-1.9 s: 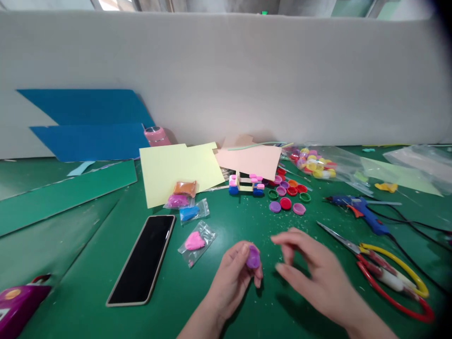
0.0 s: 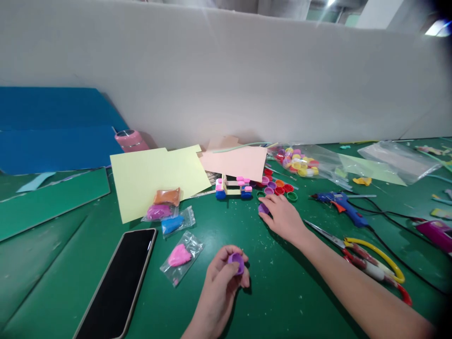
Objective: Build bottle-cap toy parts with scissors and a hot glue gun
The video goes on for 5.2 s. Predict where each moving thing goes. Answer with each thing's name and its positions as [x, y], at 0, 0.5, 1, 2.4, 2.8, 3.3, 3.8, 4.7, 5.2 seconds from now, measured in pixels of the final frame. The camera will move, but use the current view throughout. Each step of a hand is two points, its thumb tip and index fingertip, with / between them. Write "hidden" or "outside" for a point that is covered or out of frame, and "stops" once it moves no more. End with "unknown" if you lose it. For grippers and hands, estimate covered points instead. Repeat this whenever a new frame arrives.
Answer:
dark purple bottle cap: [236, 263] [236, 271] [236, 279] [227, 268] [228, 270] [231, 275] [231, 274] [237, 294] [241, 307]
light purple bottle cap: [263, 210] [250, 241] [242, 255] [239, 251] [239, 254] [244, 258] [244, 259] [247, 259] [248, 260]
scissors with red and yellow handles: [354, 251] [354, 251] [354, 251] [358, 261] [320, 277] [302, 280] [303, 280] [304, 286] [304, 286]
left hand: [241, 260]/[243, 255] [244, 255]/[248, 265] [241, 252]/[248, 254] [248, 255]/[241, 245] [247, 258]/[238, 249] [250, 267]/[243, 255] [252, 266]/[244, 255] [251, 269]/[249, 245] [251, 269]/[248, 247]
right hand: [262, 211]/[257, 201] [257, 238]/[256, 236] [250, 262]/[245, 254] [380, 281]/[367, 260] [328, 296]/[315, 265] [310, 300]/[299, 274] [307, 294]/[306, 287] [308, 302]/[303, 289] [308, 303]/[308, 295]

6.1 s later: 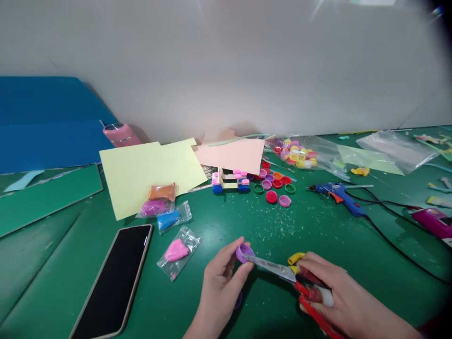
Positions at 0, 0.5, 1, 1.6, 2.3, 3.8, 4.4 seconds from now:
right hand: [302, 297]/[303, 294] [304, 293]/[302, 284] [303, 293]/[304, 287] [304, 292]/[306, 290] [300, 291]/[300, 280] [302, 300]/[304, 295] [295, 301]/[298, 297]

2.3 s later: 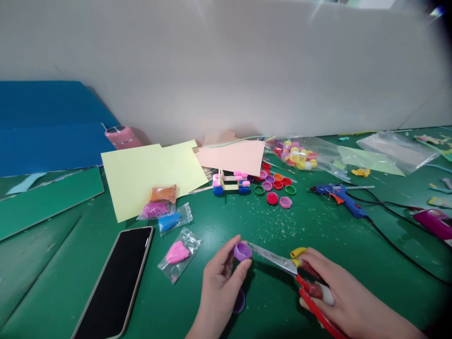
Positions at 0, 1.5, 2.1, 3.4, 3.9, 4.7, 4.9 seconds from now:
scissors with red and yellow handles: [301, 275] [301, 283] [297, 282] [294, 284] [293, 279] [297, 280] [297, 282]
left hand: [248, 261]/[241, 238] [249, 266]/[244, 249] [245, 262]/[241, 247] [246, 263]/[241, 248] [240, 260]/[235, 247] [243, 262]/[238, 246] [244, 263]/[239, 245]
right hand: [301, 293]/[301, 282] [303, 303]/[305, 297] [297, 304]/[300, 299] [294, 306]/[287, 292] [297, 294]/[292, 282] [300, 302]/[298, 286] [300, 304]/[297, 286]

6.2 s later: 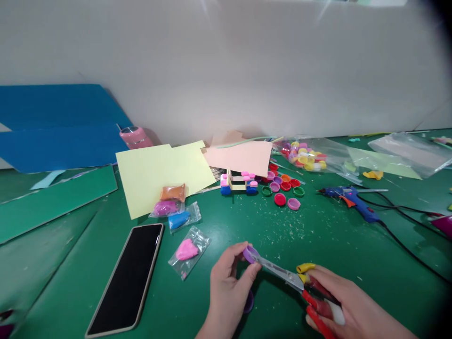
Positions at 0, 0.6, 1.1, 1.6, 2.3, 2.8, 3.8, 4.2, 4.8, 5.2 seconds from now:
right hand: [309, 313]/[306, 303] [307, 314]/[303, 308] [308, 307]/[301, 289] [312, 308]/[310, 293] [309, 308]/[312, 309] [311, 311]/[303, 286] [309, 312]/[304, 294] [309, 314]/[301, 289] [308, 311]/[300, 293] [308, 308]/[302, 287]

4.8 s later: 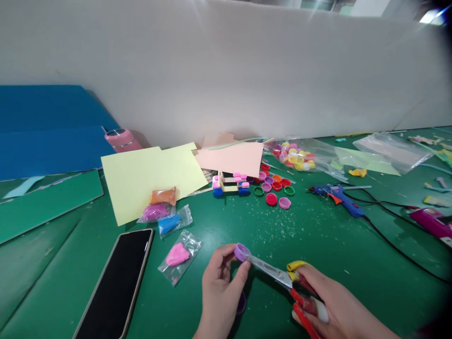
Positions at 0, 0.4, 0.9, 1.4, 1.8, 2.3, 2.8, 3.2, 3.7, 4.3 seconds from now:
right hand: [298, 308]/[291, 291] [299, 306]/[293, 285] [299, 307]/[294, 289] [293, 311]/[296, 315] [301, 311]/[294, 289] [300, 309]/[296, 292] [295, 300]/[302, 302] [303, 310]/[305, 294] [301, 304]/[309, 298] [298, 307]/[303, 301]

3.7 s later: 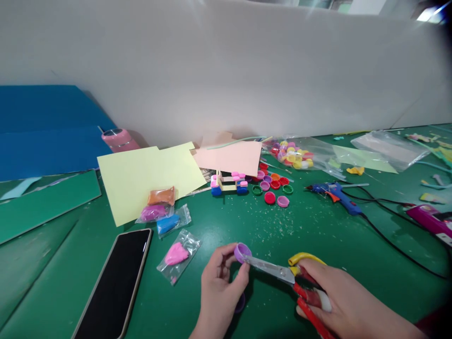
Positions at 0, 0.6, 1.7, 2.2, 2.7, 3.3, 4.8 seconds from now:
right hand: [299, 301]/[306, 295] [295, 304]/[301, 298] [296, 307]/[295, 295] [296, 295]/[300, 291] [294, 307]/[297, 310] [298, 310]/[295, 292] [298, 305]/[297, 292]

